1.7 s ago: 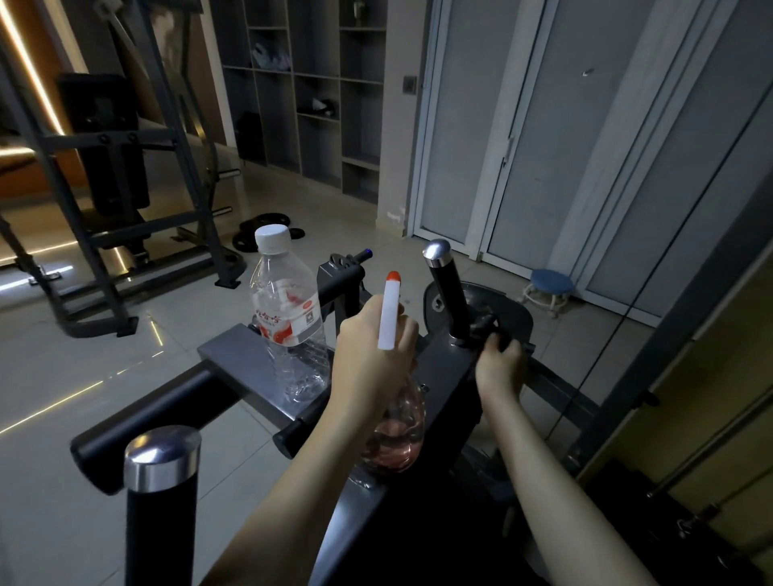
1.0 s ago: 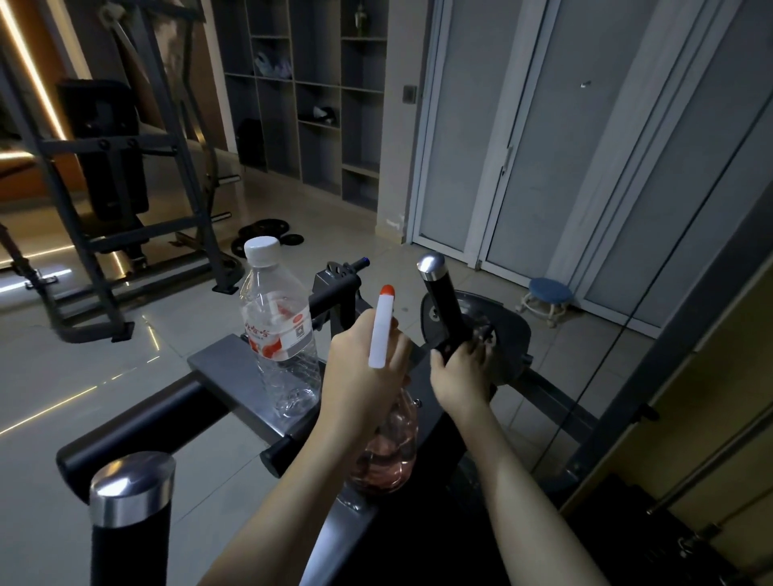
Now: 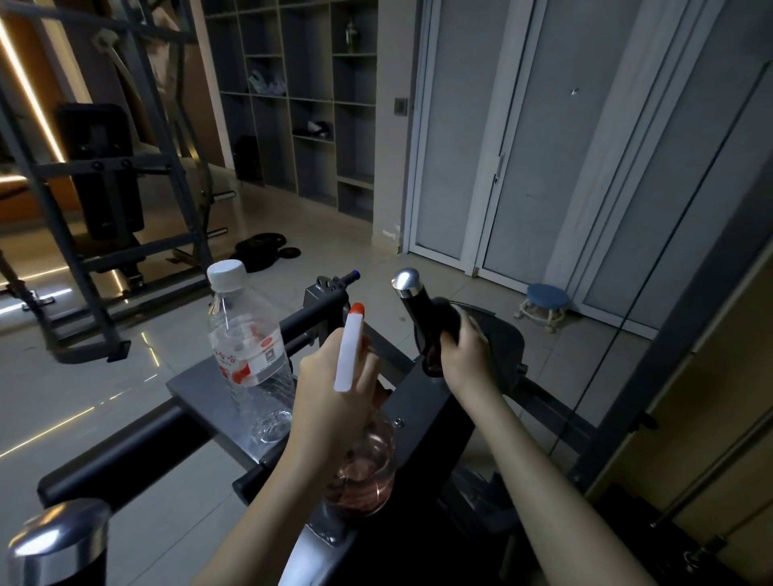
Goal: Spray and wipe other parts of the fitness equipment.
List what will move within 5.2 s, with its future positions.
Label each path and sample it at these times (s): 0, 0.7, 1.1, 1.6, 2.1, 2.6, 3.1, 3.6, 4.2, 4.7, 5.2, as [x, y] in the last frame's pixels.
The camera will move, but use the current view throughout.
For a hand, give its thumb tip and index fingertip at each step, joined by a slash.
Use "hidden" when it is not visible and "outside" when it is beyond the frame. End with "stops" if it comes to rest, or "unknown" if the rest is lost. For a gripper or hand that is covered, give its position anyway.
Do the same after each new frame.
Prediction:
pink spray bottle with white and red nozzle: [358, 437] [360, 435] [362, 433] [362, 432] [367, 431] stops
dark purple cleaning cloth: [440, 332] [439, 350] [436, 356] [461, 334] [443, 314] [442, 355] [448, 361] [406, 269] [393, 275] [402, 293] [427, 333]
left hand: [372, 338]/[367, 350] [371, 347]/[368, 353] [372, 345]/[370, 357] [373, 347]/[371, 353] [380, 347]/[373, 359] [383, 349]/[378, 355] [381, 351]/[377, 362] [383, 352]/[377, 359] [386, 346]/[385, 350] [381, 352]/[383, 353] [378, 348]/[381, 356]
right hand: [445, 324]/[444, 303] [435, 356]/[455, 322] [436, 360]/[450, 330] [459, 318]/[460, 299] [442, 301]/[434, 307] [454, 331]/[444, 323] [453, 339]/[445, 338] [388, 266]/[392, 271] [389, 276]/[380, 272] [391, 312]/[381, 309] [417, 351]/[411, 356]

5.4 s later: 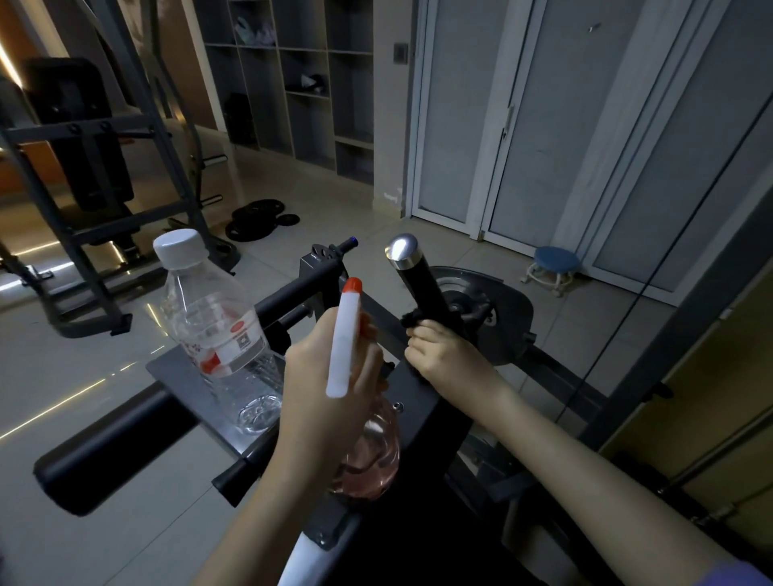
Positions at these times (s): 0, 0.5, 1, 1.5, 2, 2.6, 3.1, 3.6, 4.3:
pink spray bottle with white and red nozzle: [360, 420] [359, 422] [361, 422] [358, 424] [394, 489] outside hidden hidden hidden
dark purple cleaning cloth: [425, 323] [471, 345] [449, 344] [457, 362] [542, 492] outside outside hidden hidden
left hand: [372, 332]/[372, 334] [369, 324]/[367, 341] [371, 326]/[374, 330] [377, 316]/[378, 347] [418, 375]/[406, 395] outside outside unknown
right hand: [426, 344]/[418, 355] [460, 331]/[459, 327] [445, 346]/[448, 330] [449, 362]/[458, 336] [555, 458]/[549, 471] outside unknown

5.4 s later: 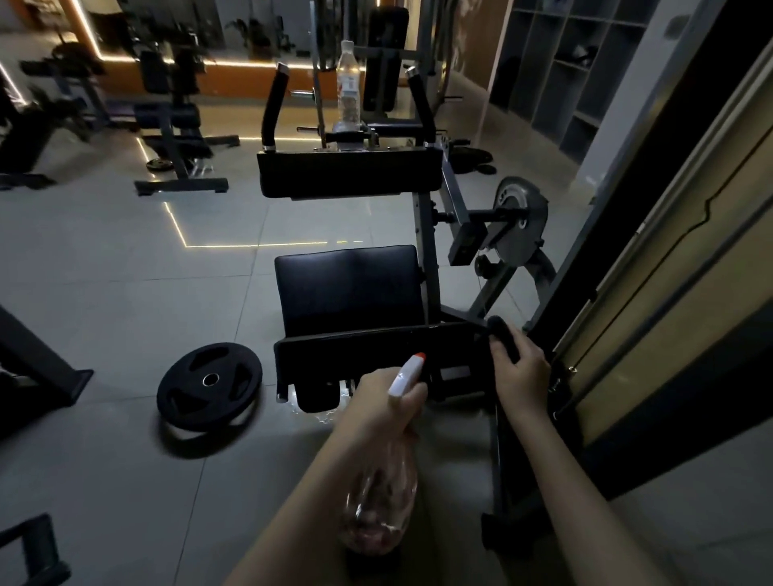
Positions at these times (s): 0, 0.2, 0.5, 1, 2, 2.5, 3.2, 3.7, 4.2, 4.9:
pink spray bottle with white and red nozzle: [384, 471] [375, 480] [328, 500] [272, 530] [206, 532] [275, 536] [414, 492] [522, 441] [519, 407] [483, 397]
dark purple cleaning cloth: [502, 337] [495, 331] [452, 328] [396, 338] [289, 355] [423, 331] [480, 324] [510, 344] [513, 354] [508, 347]
left hand: [422, 381]/[407, 398] [413, 394]/[399, 409] [364, 402]/[351, 420] [308, 431]/[302, 447] [234, 421]/[231, 431] [300, 424]/[301, 432] [441, 416]/[430, 418] [505, 389]/[480, 381] [489, 352]/[489, 367] [461, 348]/[472, 365]
right hand: [493, 337]/[499, 322] [482, 326]/[486, 319] [447, 327]/[451, 310] [379, 351]/[387, 322] [289, 371]/[281, 354] [413, 354]/[407, 326] [484, 318]/[480, 314] [514, 321]/[502, 327] [515, 332]/[506, 336] [513, 325]/[506, 324]

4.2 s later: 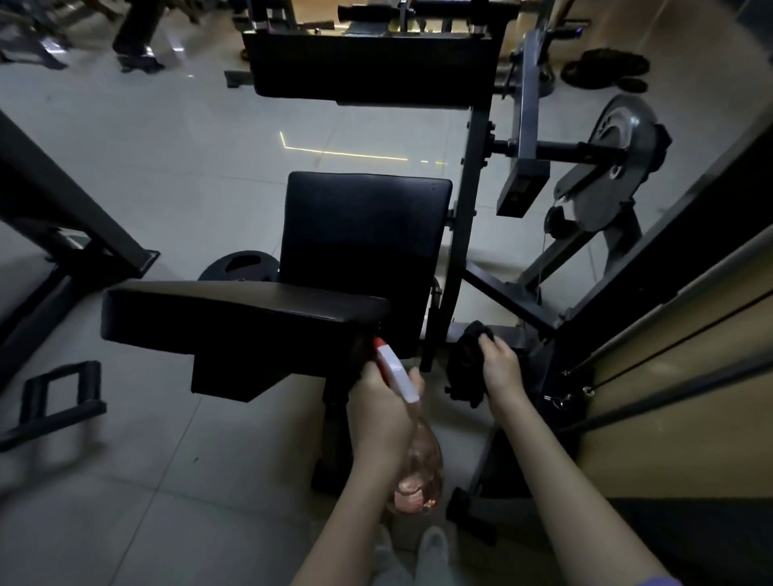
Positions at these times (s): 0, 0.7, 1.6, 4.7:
pink spray bottle with white and red nozzle: [412, 445] [409, 403] [359, 495] [405, 382]
dark purple cleaning cloth: [467, 362] [475, 349] [406, 344] [436, 340]
left hand: [405, 359]/[398, 379] [409, 334]/[411, 361] [359, 424]/[321, 401] [404, 347]/[397, 330]
right hand: [481, 334]/[467, 337] [493, 322]/[485, 317] [416, 321]/[409, 315] [446, 319]/[436, 324]

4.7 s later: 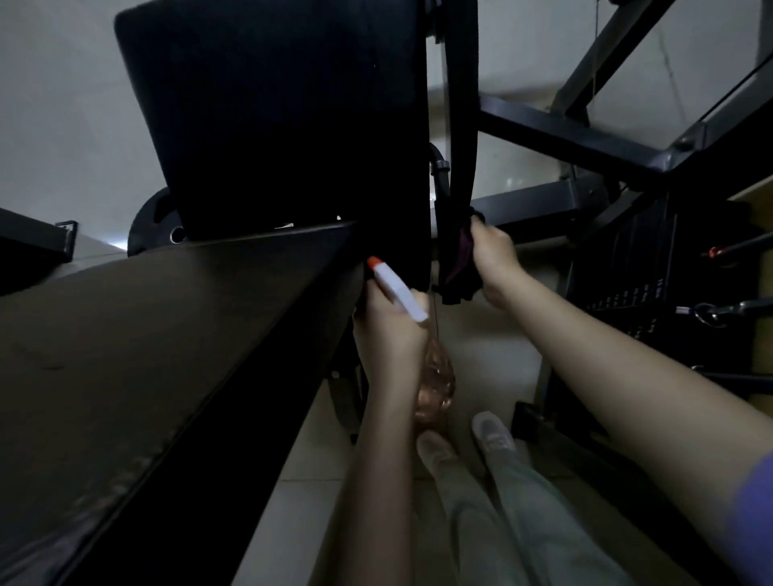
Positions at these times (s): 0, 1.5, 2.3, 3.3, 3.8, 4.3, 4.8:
pink spray bottle with white and red nozzle: [425, 360] hidden [397, 352] [395, 394] [392, 395] [389, 397] [442, 345]
dark purple cleaning cloth: [461, 260] [381, 258] [436, 197] [413, 238] [406, 260] [399, 284] [531, 250]
right hand: [471, 218]/[455, 232] [392, 240]/[388, 216] [433, 204]/[430, 168] [412, 276]/[395, 241] unknown

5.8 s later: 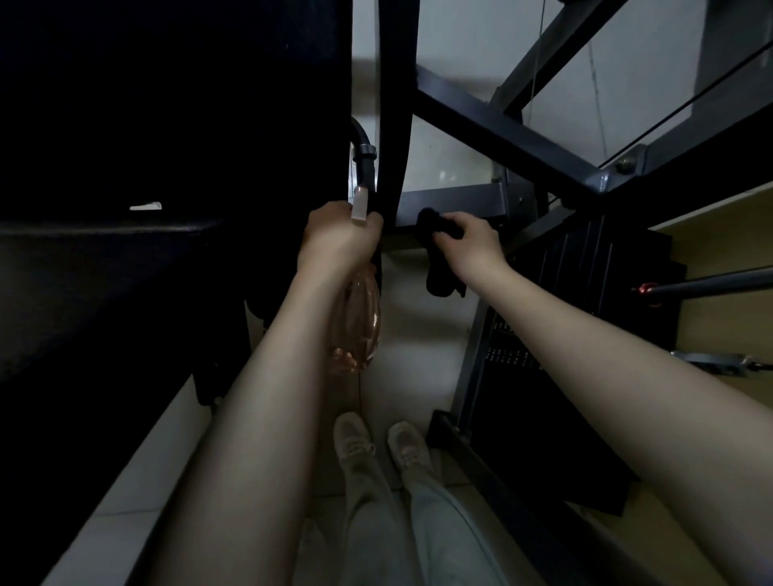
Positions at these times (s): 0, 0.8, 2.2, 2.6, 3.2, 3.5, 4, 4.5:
pink spray bottle with white and red nozzle: [355, 296] [329, 391] hidden [308, 117] [273, 93] [272, 92] [279, 92] [299, 143]
dark purple cleaning cloth: [440, 251] [427, 280] [416, 266] [400, 238] [368, 198] [365, 162] [364, 194] [374, 211]
left hand: [376, 209]/[370, 224] [359, 307]/[356, 302] unknown
right hand: [439, 228]/[437, 214] [425, 258]/[424, 247] [416, 246]/[416, 232] [398, 216]/[393, 205] [373, 205]/[360, 176] [371, 192]/[353, 151] [371, 209]/[355, 187] [380, 208]/[363, 197]

